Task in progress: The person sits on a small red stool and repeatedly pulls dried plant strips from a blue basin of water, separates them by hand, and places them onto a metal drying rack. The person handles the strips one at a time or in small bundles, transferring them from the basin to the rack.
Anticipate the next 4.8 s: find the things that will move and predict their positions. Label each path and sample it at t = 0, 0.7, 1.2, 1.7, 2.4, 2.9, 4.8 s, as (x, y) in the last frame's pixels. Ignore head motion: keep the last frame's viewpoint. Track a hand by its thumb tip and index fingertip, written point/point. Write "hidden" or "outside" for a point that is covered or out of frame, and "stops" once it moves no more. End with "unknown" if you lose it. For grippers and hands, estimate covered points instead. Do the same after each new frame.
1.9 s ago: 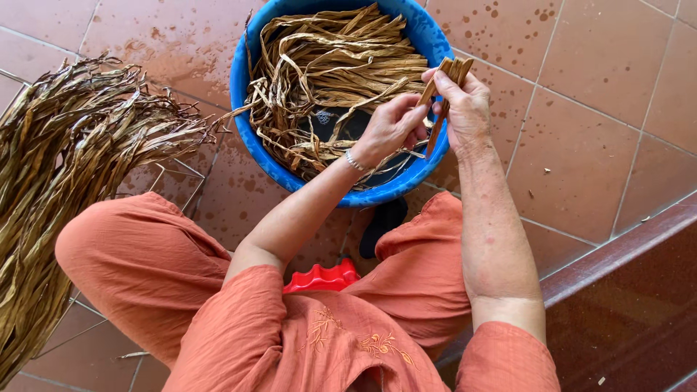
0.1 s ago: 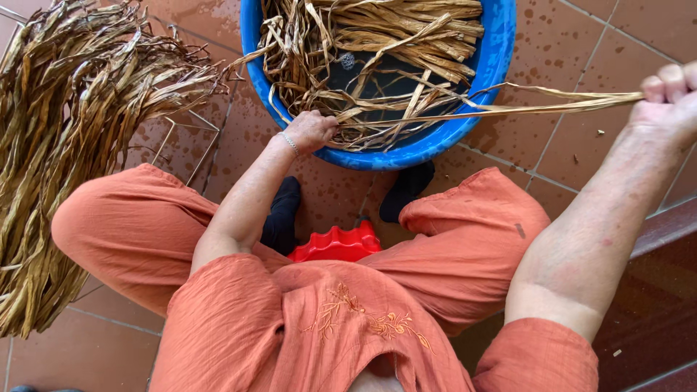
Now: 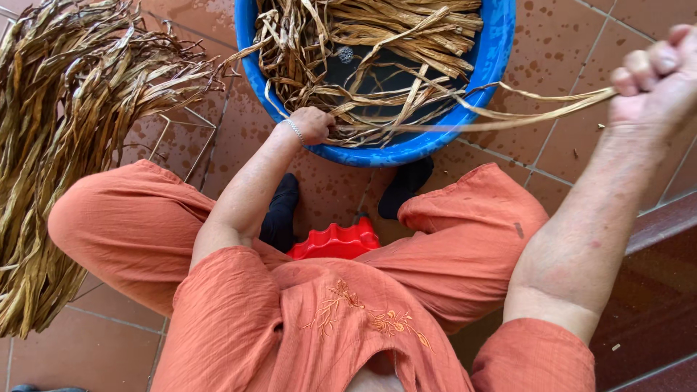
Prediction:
bundle of tan plant strips: (550, 113) (545, 107) (501, 86) (495, 71) (546, 68) (528, 77) (537, 56)
left hand: (330, 125)/(337, 123) (383, 100)/(379, 98) (455, 45)/(453, 8) (497, 32)/(500, 35) (398, 108)/(396, 114) (363, 108)/(364, 115) (376, 113)/(385, 104)
right hand: outside/(677, 42) (601, 11)/(593, 29) (489, 11)/(498, 4) outside outside outside (690, 8)/outside

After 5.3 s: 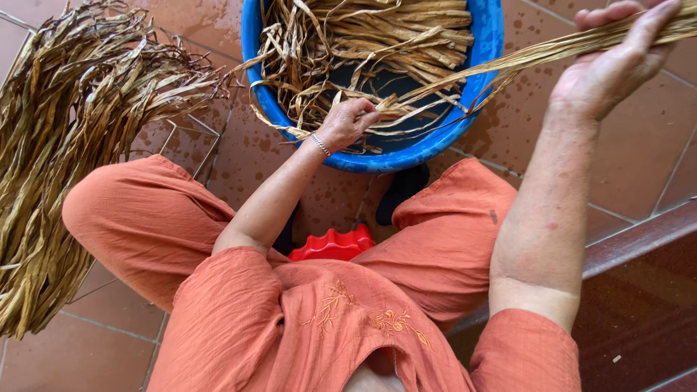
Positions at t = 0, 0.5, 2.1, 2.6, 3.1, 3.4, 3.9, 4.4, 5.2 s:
bundle of tan plant strips: (534, 54) (485, 72) (538, 89) (521, 114) (523, 110) (525, 107) (496, 88) (534, 63) (528, 119)
left hand: (377, 118)/(372, 113) (451, 20)/(450, 20) (380, 130)/(379, 129) (325, 116)/(326, 119) (384, 112)/(377, 108) (361, 117)/(359, 112) (487, 34)/(486, 36) (484, 81)/(476, 87) (334, 122)/(331, 121)
right hand: (679, 3)/outside outside outside unknown

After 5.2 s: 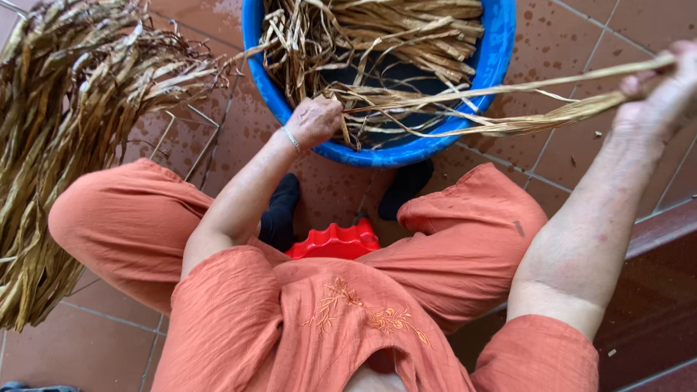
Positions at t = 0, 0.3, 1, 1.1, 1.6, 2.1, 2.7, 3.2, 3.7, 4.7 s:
bundle of tan plant strips: (539, 120) (528, 108) (525, 124) (519, 119) (507, 74) outside (536, 43) (531, 86) (513, 109) (528, 125)
left hand: (339, 117)/(335, 116) (353, 99)/(355, 97) (376, 74)/(375, 76) (391, 61)/(394, 63) (497, 24)/(503, 28) (527, 11)/(515, 17) (476, 87)/(478, 82) (410, 135)/(411, 133) (345, 118)/(343, 121) (362, 104)/(358, 95)
right hand: (687, 42)/(673, 47) (613, 31)/(588, 41) (553, 29)/(542, 45) (532, 27)/(527, 39) outside outside outside outside outside/(681, 87) (603, 37)/(585, 50)

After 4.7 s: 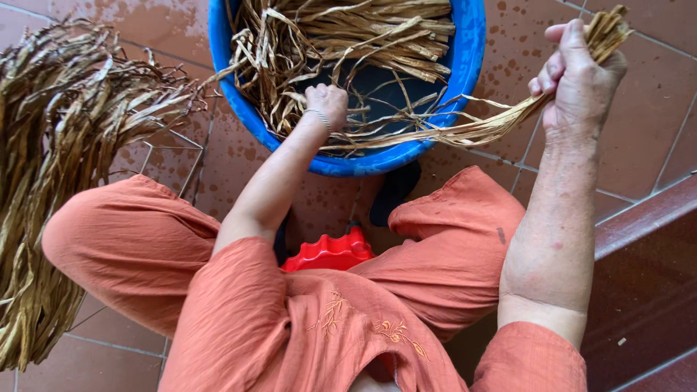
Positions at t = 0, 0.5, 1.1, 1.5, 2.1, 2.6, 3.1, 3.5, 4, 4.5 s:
bundle of tan plant strips: (506, 120) (484, 91) (488, 58) (508, 64) (495, 79) (477, 56) (505, 77) (502, 84) (470, 81) (473, 71)
left hand: (342, 112)/(337, 103) (440, 74)/(442, 77) (478, 38)/(477, 50) (437, 109)/(450, 102) (350, 128)/(356, 132) (344, 106)/(353, 103) (346, 117)/(344, 116) (319, 94)/(318, 95) (427, 57)/(438, 61) (474, 24)/(478, 27)
right hand: (571, 23)/(555, 39) outside/(500, 1) outside outside outside unknown

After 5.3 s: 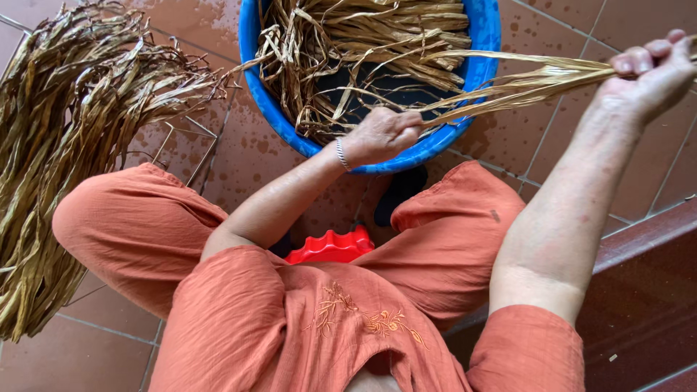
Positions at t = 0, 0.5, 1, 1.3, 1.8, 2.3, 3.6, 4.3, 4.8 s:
bundle of tan plant strips: (528, 85) (501, 102) (514, 107) (523, 111) (466, 109) (491, 78) (500, 64) (522, 81) (523, 110)
left hand: (412, 128)/(412, 130) (328, 113)/(329, 120) (341, 73)/(339, 78) (343, 82)/(340, 80) (393, 42)/(396, 35) (374, 98)/(372, 87) (475, 74)/(475, 77) (419, 120)/(417, 125) (354, 117)/(352, 126)

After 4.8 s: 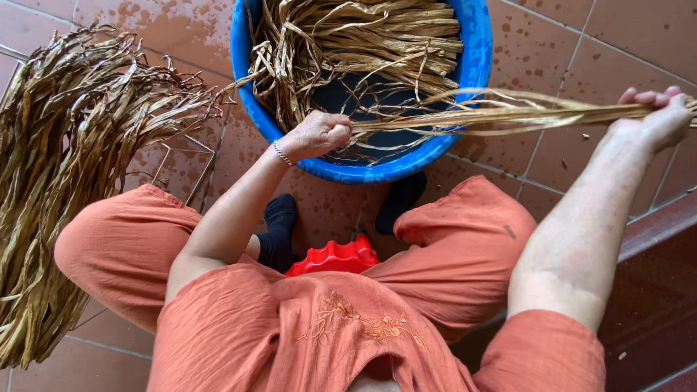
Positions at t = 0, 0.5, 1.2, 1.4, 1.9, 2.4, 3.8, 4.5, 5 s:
bundle of tan plant strips: (523, 114) (485, 108) (472, 112) (469, 110) (460, 111) (501, 91) (505, 132) (454, 116) (501, 87)
left hand: (353, 129)/(351, 138) (360, 102)/(368, 95) (384, 71)/(389, 60) (406, 104)/(414, 91) (454, 64)/(466, 59) (423, 125)/(421, 131) (334, 112)/(336, 112) (401, 102)/(420, 96) (399, 151)/(414, 147)
right hand: (691, 78)/(681, 77) (577, 46)/(558, 42) (497, 37)/(490, 40) (495, 33)/(485, 29) (475, 45)/(468, 43) (621, 14)/(602, 22) (619, 73)/(604, 90) (462, 42)/(448, 47) outside

